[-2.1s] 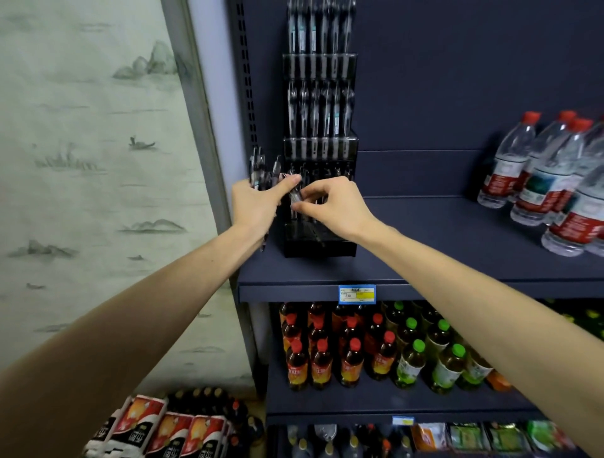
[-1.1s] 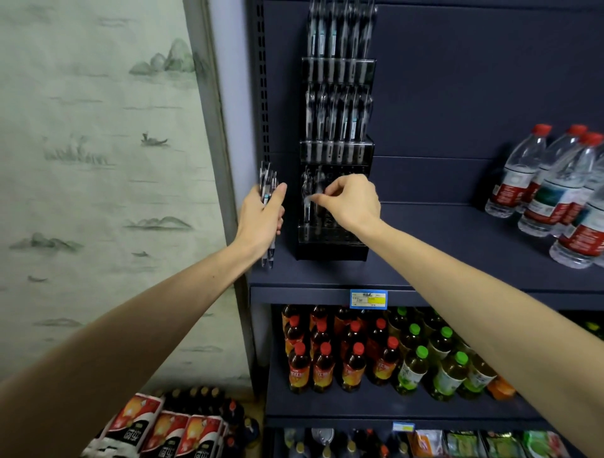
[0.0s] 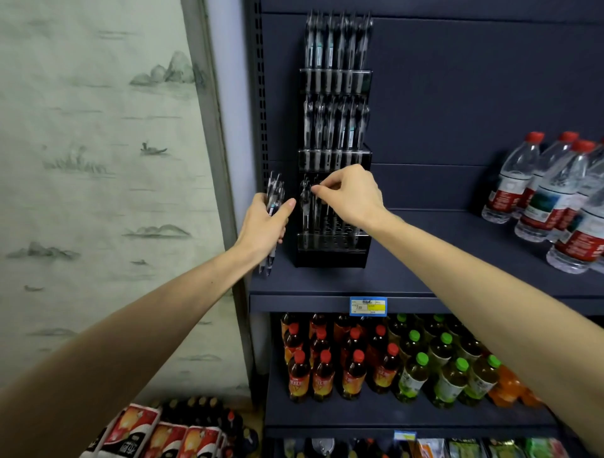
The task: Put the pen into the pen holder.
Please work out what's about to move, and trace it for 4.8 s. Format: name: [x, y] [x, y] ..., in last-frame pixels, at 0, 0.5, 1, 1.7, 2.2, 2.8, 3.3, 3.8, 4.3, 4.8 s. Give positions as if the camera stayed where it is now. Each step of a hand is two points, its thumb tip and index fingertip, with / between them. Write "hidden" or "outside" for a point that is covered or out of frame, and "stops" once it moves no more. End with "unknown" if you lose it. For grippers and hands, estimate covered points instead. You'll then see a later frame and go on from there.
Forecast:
bunch of black gel pens: [273, 208] [274, 202] [265, 196] [258, 188] [283, 193] [300, 193] [295, 175] [288, 175] [285, 180] [295, 186]
black gel pen: hidden [291, 219] [349, 174] [334, 185] [321, 196] hidden hidden hidden hidden hidden
black gel pen: hidden hidden hidden hidden hidden [322, 173] [356, 180] [346, 183] [345, 187] [339, 194]
left hand: [292, 200]/[280, 204] [306, 199]/[304, 201] [284, 181]/[274, 205] [284, 178]/[264, 201] [295, 196]/[292, 203] [310, 197]/[302, 206] [307, 169]/[306, 175] [293, 181]/[287, 172] [292, 181]/[289, 183] [306, 184]/[299, 191]
right hand: [315, 182]/[317, 189] [310, 179]/[311, 187] [361, 138]/[361, 144] [335, 159]/[341, 160] [324, 170]/[325, 171] [347, 136]/[340, 155] [356, 149]/[361, 143] [345, 154]/[350, 144] [344, 160]/[350, 152] [327, 168]/[334, 161]

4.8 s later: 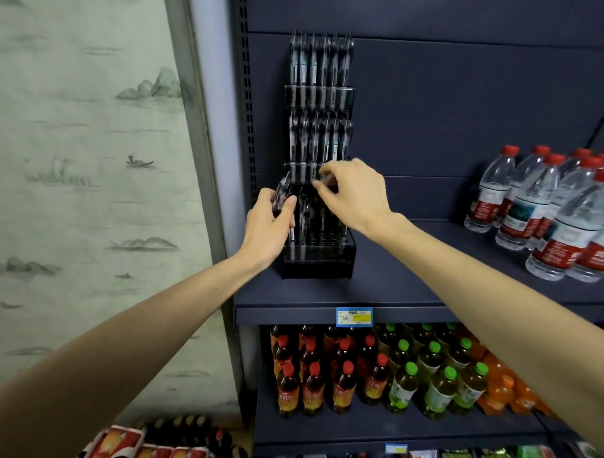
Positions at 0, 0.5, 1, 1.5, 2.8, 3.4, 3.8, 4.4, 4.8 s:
bunch of black gel pens: [280, 198] [295, 208] [290, 207] [283, 191] hidden hidden hidden hidden hidden
black gel pen: hidden [327, 176] [340, 197] [334, 212] [318, 210] [323, 222] hidden hidden hidden
black gel pen: hidden hidden hidden hidden [261, 175] [284, 211] [304, 208] [318, 204] [314, 218]
left hand: [291, 196]/[284, 204] [306, 200]/[300, 207] [298, 183]/[294, 197] [302, 175]/[300, 182] [265, 182]/[262, 175] [288, 182]/[283, 182] [309, 198]/[299, 188] [269, 210]/[267, 207] [276, 216]/[275, 214]
right hand: [311, 181]/[319, 174] [354, 133]/[350, 145] [341, 166]/[341, 169] [332, 183]/[336, 182] [318, 193]/[323, 195] [320, 200]/[321, 212] [311, 183]/[310, 190] [317, 170]/[318, 178] [314, 192]/[322, 203]

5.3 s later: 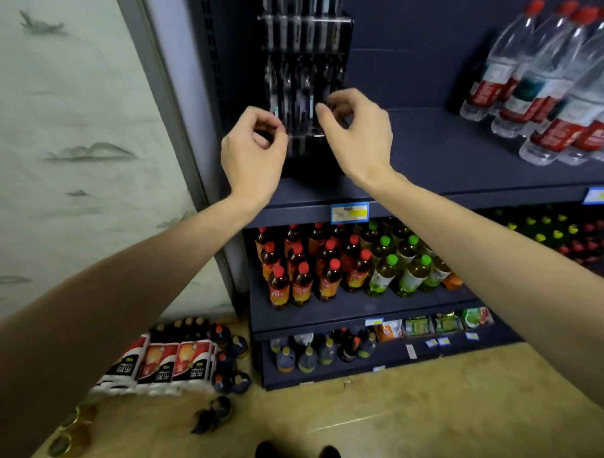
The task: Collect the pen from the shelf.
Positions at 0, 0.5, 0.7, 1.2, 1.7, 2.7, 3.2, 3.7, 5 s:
left hand: [283, 128]/[283, 125] [451, 231]/[453, 230] [513, 269]/[514, 271] outside outside outside outside outside outside
right hand: [324, 107]/[328, 105] [487, 243]/[477, 239] [538, 295]/[529, 298] outside outside outside outside outside outside

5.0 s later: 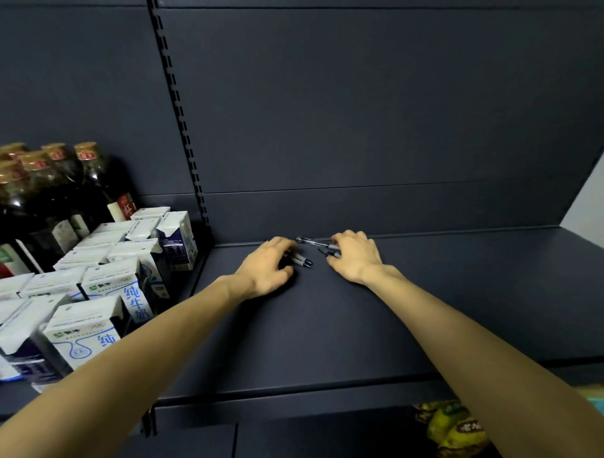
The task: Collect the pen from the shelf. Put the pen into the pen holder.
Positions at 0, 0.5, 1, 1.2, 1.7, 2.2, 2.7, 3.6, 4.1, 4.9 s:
bunch of black gel pens: [294, 257] [312, 255] [284, 276] [293, 275] [292, 277] [299, 282] [313, 286] [291, 269] [51, 393] outside
black gel pen: [330, 251] [340, 265] [355, 264] [327, 262] [326, 277] [323, 290] [351, 282] [344, 269] [175, 380] outside
left hand: [286, 270]/[294, 245] [311, 257]/[321, 243] [297, 271]/[290, 273] [306, 276]/[302, 277] [305, 268]/[268, 270] [316, 268]/[290, 273] [332, 271]/[311, 277] [302, 272]/[274, 286] [119, 359]/[59, 409] outside
right hand: [327, 256]/[334, 242] [339, 272]/[339, 254] [358, 271]/[364, 269] [325, 269]/[337, 269] [316, 273]/[331, 270] [318, 284]/[324, 274] [350, 284]/[357, 280] [341, 264]/[352, 252] [172, 351]/[178, 344] outside

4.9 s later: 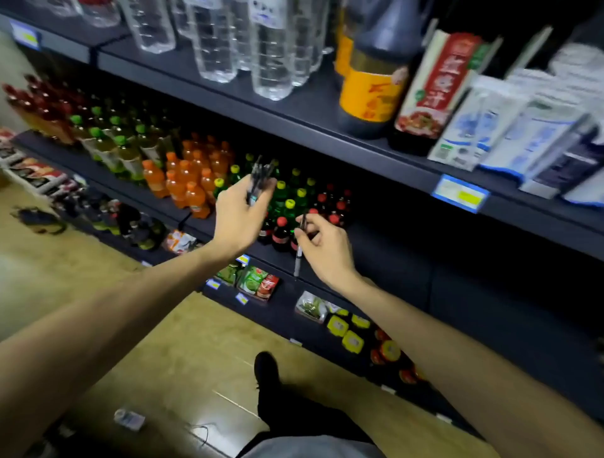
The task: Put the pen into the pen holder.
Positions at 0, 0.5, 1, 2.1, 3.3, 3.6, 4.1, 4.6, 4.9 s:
bunch of black gel pens: [257, 184] [49, 157] outside outside outside outside outside stops
black gel pen: [300, 246] [130, 196] outside outside outside outside outside outside outside
left hand: [270, 181]/[253, 204] [58, 149]/[50, 174] outside outside outside outside outside outside outside
right hand: [298, 229]/[300, 227] [120, 189]/[119, 184] outside outside outside outside outside outside outside

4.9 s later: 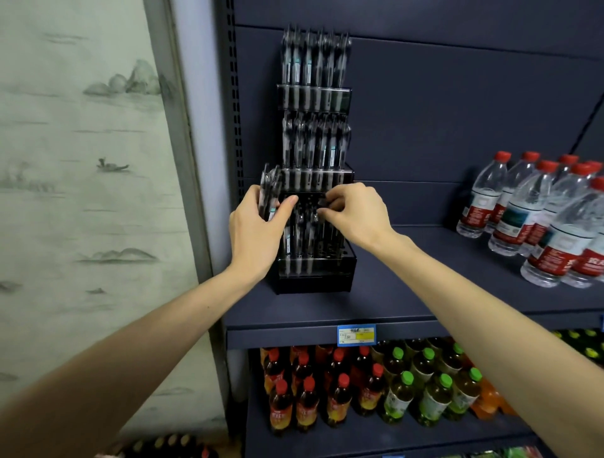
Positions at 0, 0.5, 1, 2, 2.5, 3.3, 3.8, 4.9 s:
bunch of black gel pens: [269, 195] [295, 220] [311, 230] [291, 222] [294, 224] [298, 224] [295, 217] [293, 229]
black gel pen: hidden hidden [320, 221] [346, 204] [342, 206] hidden hidden hidden
black gel pen: hidden hidden hidden hidden hidden [318, 218] [342, 221] [337, 218]
left hand: [292, 195]/[277, 206] [318, 222]/[301, 235] [332, 231]/[322, 234] [293, 217]/[299, 230] [295, 219]/[299, 232] [323, 225]/[316, 231] [302, 213]/[303, 233] [312, 228]/[296, 243]
right hand: [319, 207]/[325, 199] [331, 187]/[325, 186] [325, 202]/[322, 208] [361, 180]/[357, 182] [350, 180]/[348, 178] [327, 203]/[325, 205] [351, 191]/[349, 198] [338, 183]/[334, 188]

